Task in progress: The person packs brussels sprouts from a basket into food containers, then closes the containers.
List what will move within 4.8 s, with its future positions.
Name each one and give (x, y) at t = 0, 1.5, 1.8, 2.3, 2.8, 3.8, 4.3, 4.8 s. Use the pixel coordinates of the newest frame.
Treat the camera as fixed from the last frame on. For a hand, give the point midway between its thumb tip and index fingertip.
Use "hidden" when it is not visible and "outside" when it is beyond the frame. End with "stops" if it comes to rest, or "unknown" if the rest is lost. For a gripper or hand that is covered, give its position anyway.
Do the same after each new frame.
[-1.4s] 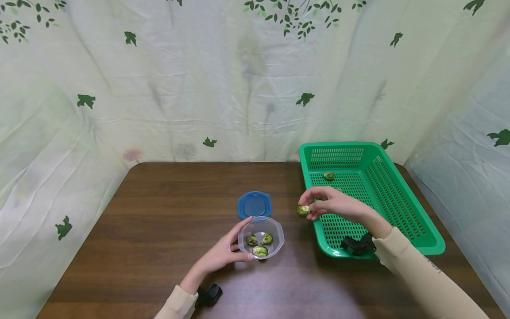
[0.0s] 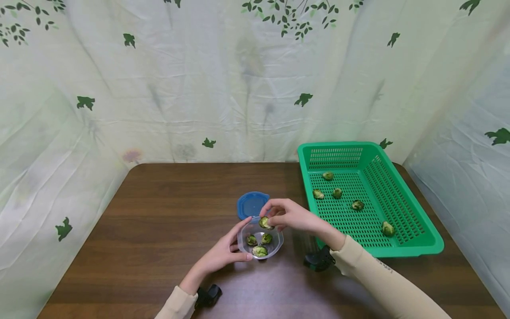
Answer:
brussels sprout: (265, 222) (260, 237) stops
right hand: (256, 220) (258, 220) (267, 211) (287, 195) (302, 185) (314, 181) (314, 185) (310, 191)

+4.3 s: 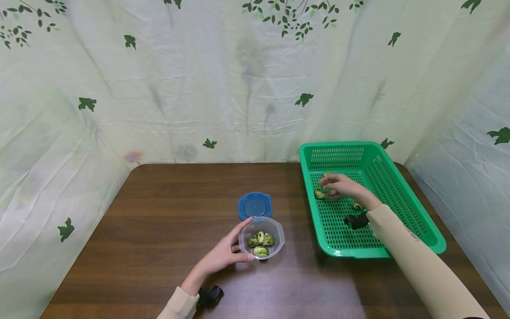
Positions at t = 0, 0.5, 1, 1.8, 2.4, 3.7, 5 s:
brussels sprout: (320, 194) (320, 194) (319, 193) (322, 184) (322, 182) (292, 205) (270, 233)
right hand: (314, 185) (311, 191) (312, 190) (313, 183) (313, 181) (282, 202) (259, 232)

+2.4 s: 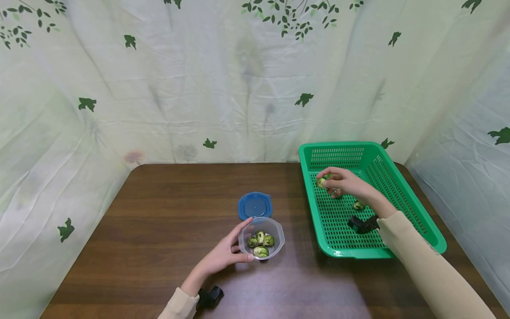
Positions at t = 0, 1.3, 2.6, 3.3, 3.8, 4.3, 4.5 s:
brussels sprout: (322, 182) (292, 205) (270, 233) (270, 245) stops
right hand: (313, 181) (282, 202) (259, 232) (262, 238) (264, 227) (277, 210) (284, 203)

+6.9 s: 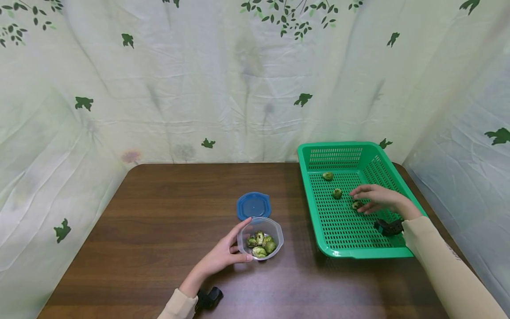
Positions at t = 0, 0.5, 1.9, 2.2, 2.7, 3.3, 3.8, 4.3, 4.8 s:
brussels sprout: (357, 206) (357, 206) (337, 195) (330, 195) (319, 196) (300, 202) (289, 210) (276, 218) (268, 226)
right hand: (345, 196) (346, 199) (328, 192) (322, 192) (312, 194) (293, 200) (282, 207) (269, 216) (260, 223)

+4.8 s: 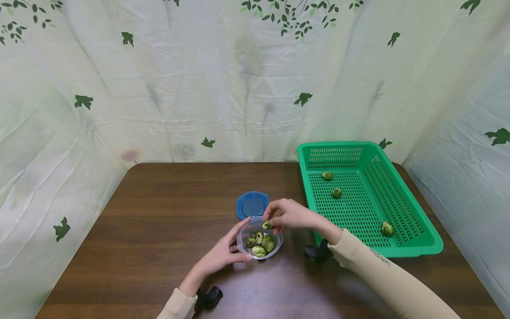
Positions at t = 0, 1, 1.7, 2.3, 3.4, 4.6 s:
right hand: (260, 223) (264, 219) (280, 203) (299, 190) (323, 181) (328, 186)

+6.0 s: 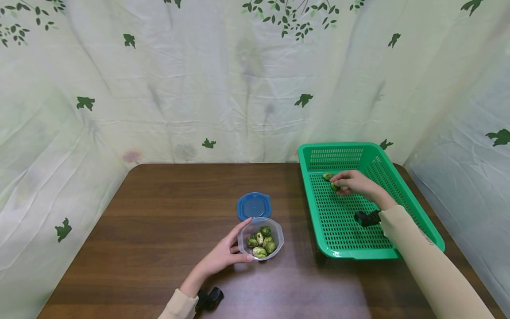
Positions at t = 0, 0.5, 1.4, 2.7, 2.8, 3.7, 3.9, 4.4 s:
brussels sprout: (335, 187) (330, 184) (310, 191) (274, 222) (272, 224) (258, 245) (251, 244) (251, 244)
right hand: (325, 182) (321, 181) (301, 189) (265, 219) (262, 221) (253, 236) (255, 234) (264, 223)

